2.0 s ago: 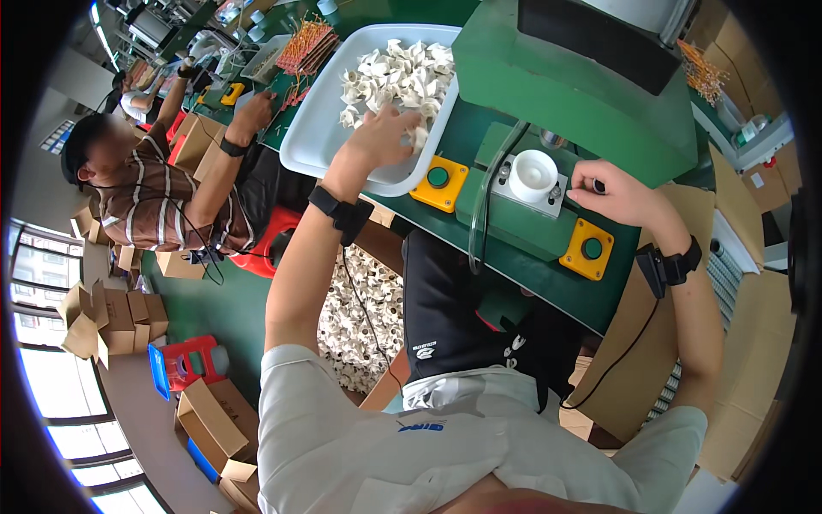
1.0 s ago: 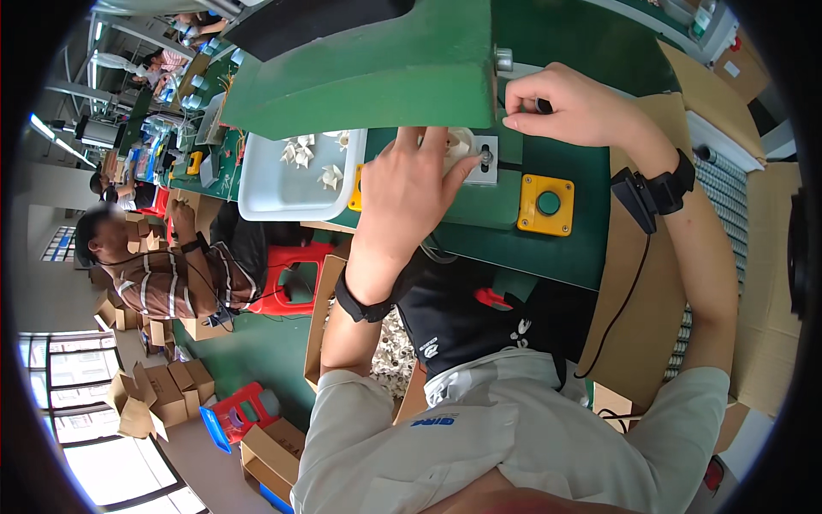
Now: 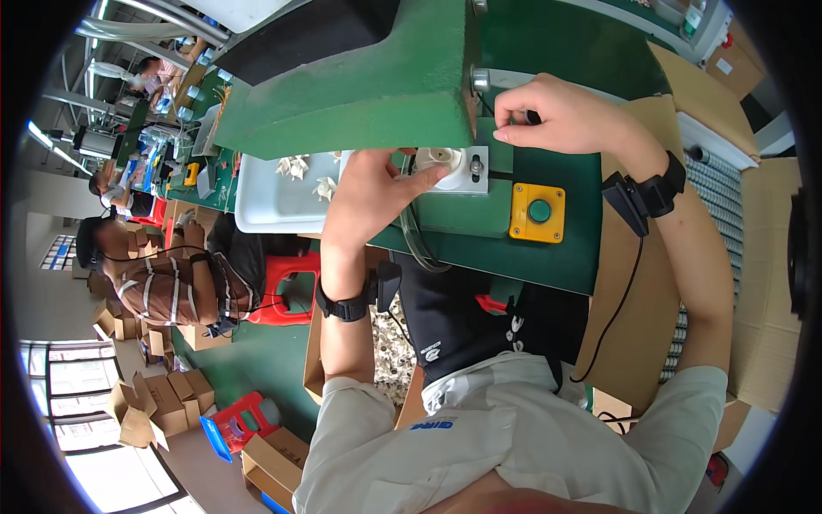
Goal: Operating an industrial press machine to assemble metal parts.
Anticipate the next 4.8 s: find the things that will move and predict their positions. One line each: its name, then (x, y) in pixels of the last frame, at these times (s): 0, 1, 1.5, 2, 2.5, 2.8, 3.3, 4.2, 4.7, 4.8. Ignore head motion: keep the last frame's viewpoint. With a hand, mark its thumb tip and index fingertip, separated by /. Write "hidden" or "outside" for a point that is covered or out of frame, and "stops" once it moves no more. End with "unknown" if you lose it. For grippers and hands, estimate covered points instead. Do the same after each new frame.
white plastic finned part: (442, 161) (438, 159) (444, 157) (444, 157) (382, 250) hidden hidden hidden hidden hidden
white plastic finned part: hidden hidden hidden hidden hidden hidden (405, 209) (443, 152) stops
short stack of grey metal sleeves: hidden hidden hidden hidden (463, 106) (470, 105) (481, 103) (535, 95) (540, 115) (541, 119)
left hand: (443, 171)/(431, 143) (440, 168)/(427, 151) (385, 233)/(371, 212) (396, 221)/(379, 196) (398, 247)/(389, 237) (339, 322)/(335, 319) (430, 230)/(410, 184) (466, 158)/(427, 144) (391, 215)/(372, 207) (390, 212)/(374, 208)

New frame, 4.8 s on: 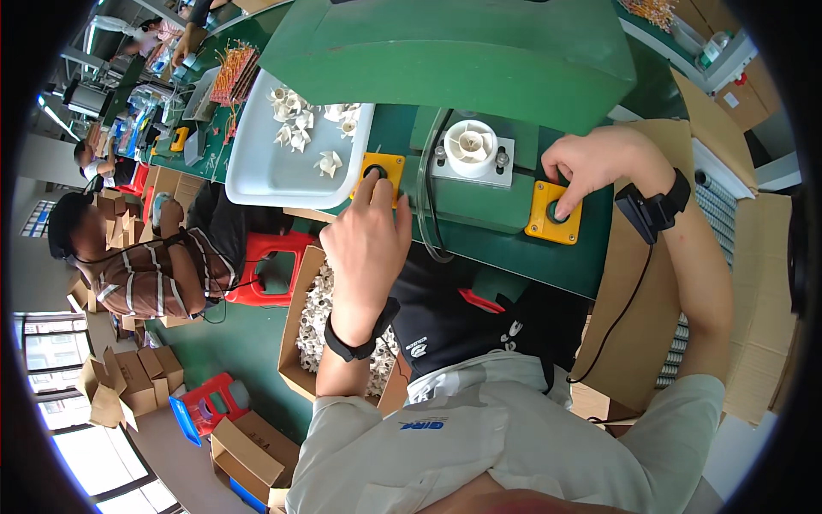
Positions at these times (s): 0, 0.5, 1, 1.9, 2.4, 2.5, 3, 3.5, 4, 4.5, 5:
white plastic finned part: (329, 163) (329, 163) (329, 163) (329, 130) (388, 132) (401, 133) (468, 142) (468, 142) (465, 168) hidden hidden
short stack of grey metal sleeves: (564, 122) (565, 141) (482, 101) (562, 97) hidden hidden hidden hidden (509, 88) (525, 108) hidden
left hand: (398, 196)/(382, 190) (469, 144)/(429, 136) (323, 291)/(309, 289) (372, 115)/(328, 100) (479, 138)/(460, 102) (482, 139)/(459, 103) (390, 197)/(372, 173) (398, 190)/(383, 173) (454, 166)/(442, 163) (302, 148)/(289, 127) (311, 138)/(303, 124)
right hand: (563, 218)/(567, 180) (542, 178)/(548, 157) (472, 27)/(441, 77) (545, 55)/(532, 89) (538, 71)/(527, 86) (533, 76)/(524, 93) (559, 210)/(561, 176) (563, 214)/(556, 177) (486, 15)/(450, 58) (512, 27)/(460, 61) (533, 87)/(516, 117)

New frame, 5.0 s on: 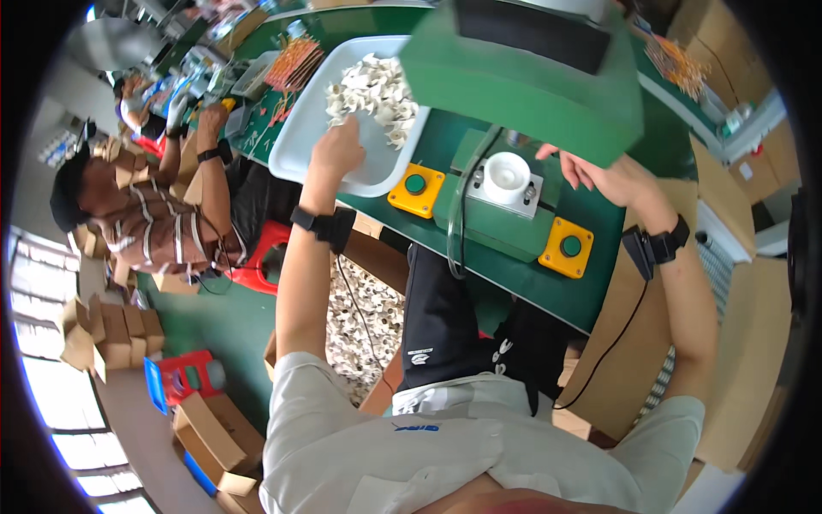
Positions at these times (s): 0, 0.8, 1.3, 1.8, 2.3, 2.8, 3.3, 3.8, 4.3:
pale blue plastic tray: (355, 113) (355, 113) (355, 113) (355, 113) (355, 113) (355, 113) (348, 111) (352, 123) (365, 145)
white plastic finned part: (339, 121) (492, 171) (485, 173) (485, 173) hidden hidden hidden hidden hidden
left hand: (358, 142)/(353, 127) (511, 185)/(503, 156) (427, 210)/(417, 194) (452, 192)/(430, 172) (368, 262)/(347, 248) (327, 162)/(323, 160) (336, 190)/(337, 202) (337, 187)/(340, 198) (331, 165)/(322, 142)
right hand: (569, 136)/(549, 160) (558, 136)/(551, 161) (568, 254)/(583, 227) (556, 228)/(584, 210) (521, 87)/(496, 123) (539, 92)/(491, 99) (541, 113)/(510, 127) (564, 159)/(566, 173) (740, 304)/(738, 299)

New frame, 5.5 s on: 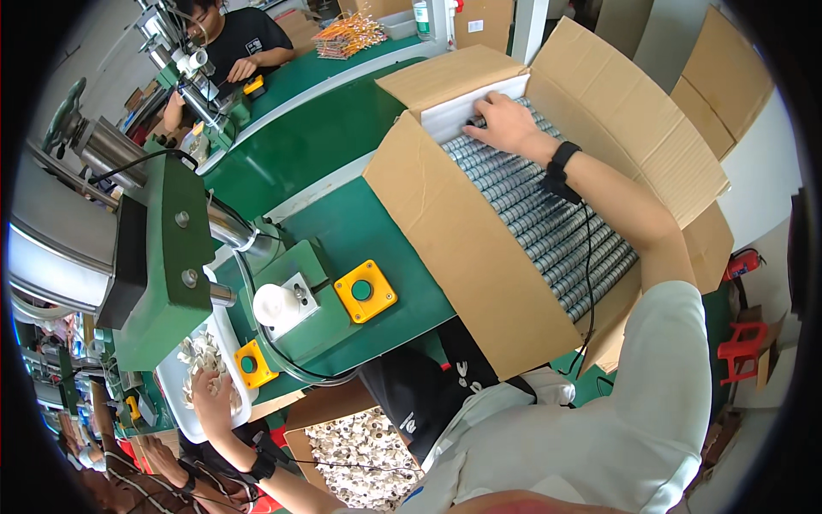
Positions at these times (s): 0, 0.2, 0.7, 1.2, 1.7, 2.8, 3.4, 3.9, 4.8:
stack of grey metal sleeves: hidden hidden (460, 158) hidden hidden (322, 227) (181, 252) (267, 108) (277, 230)
left hand: (228, 380)/(218, 378) (228, 381)/(217, 377) (227, 383)/(218, 378) (220, 380)/(210, 373) (221, 374)/(213, 372) (228, 372)/(222, 365) (224, 380)/(219, 368) (222, 377)/(217, 366) (236, 368)/(207, 355)
right hand: (473, 132)/(481, 116) (472, 128)/(483, 113) (460, 169)/(449, 147) (467, 172)/(443, 149) (454, 169)/(437, 153) (337, 276)/(281, 229) (195, 342)/(145, 244) (240, 214)/(194, 125) (250, 149)/(236, 171)

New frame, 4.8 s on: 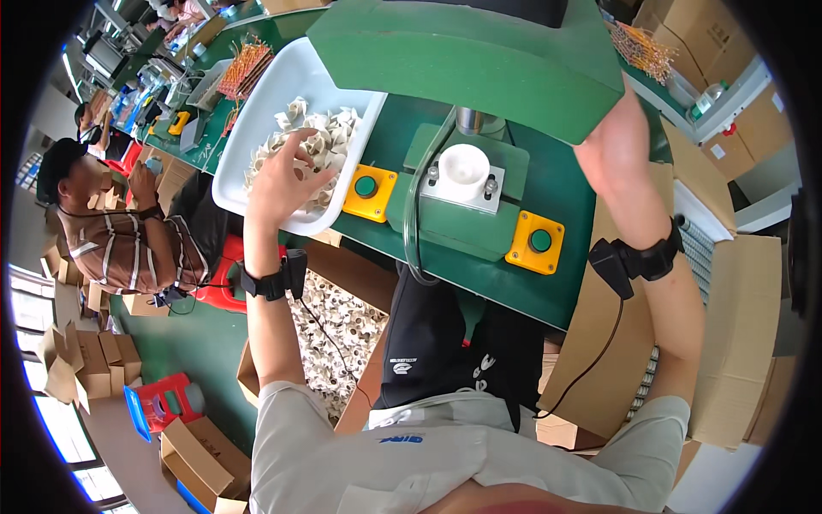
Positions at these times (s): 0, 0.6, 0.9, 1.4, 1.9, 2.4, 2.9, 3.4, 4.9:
stack of grey metal sleeves: (626, 151) (546, 143) (552, 132) hidden hidden hidden hidden hidden hidden
left hand: (333, 172)/(317, 136) (314, 175)/(323, 167) (313, 161)/(316, 160) (467, 236)/(449, 239) (485, 294)/(453, 307) (481, 297)/(451, 305) (471, 269)/(458, 266) (503, 287)/(490, 268) (459, 256)/(494, 245)
right hand: (608, 58)/(571, 50) (539, 88)/(520, 134) (540, 77)/(538, 138) (480, 262)/(528, 256) (476, 290)/(513, 266) (475, 288)/(504, 270) (478, 268)/(507, 262) (514, 274)/(509, 287) (489, 277)/(477, 302)

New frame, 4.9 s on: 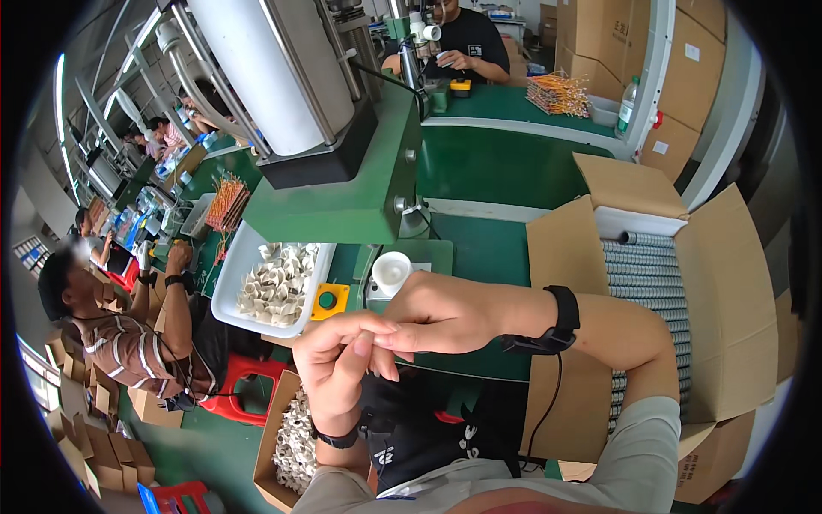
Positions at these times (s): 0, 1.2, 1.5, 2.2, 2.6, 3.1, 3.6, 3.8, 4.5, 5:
white plastic finned part: hidden hidden hidden (401, 268) (401, 268) (408, 222) (282, 362) (281, 394) hidden hidden
stack of grey metal sleeves: hidden (452, 258) (452, 256) (492, 279) (491, 280) (453, 219) (459, 233) (461, 239) (469, 257) (455, 251)
left hand: (360, 334)/(383, 322) (410, 253)/(416, 239) (419, 259)/(413, 237) (346, 320)/(336, 312) (335, 318)/(334, 312) (411, 232)/(410, 222) (276, 363)/(258, 339) (282, 388)/(269, 376) (290, 308)/(285, 298) (268, 273)/(266, 266)
right hand: (380, 343)/(395, 366) (442, 288)/(459, 269) (437, 283)/(460, 268) (490, 315)/(512, 289) (489, 315)/(511, 289) (433, 247)/(459, 234) (386, 240)/(405, 234) (395, 229)/(415, 223) (460, 261)/(473, 252) (450, 261)/(466, 249)

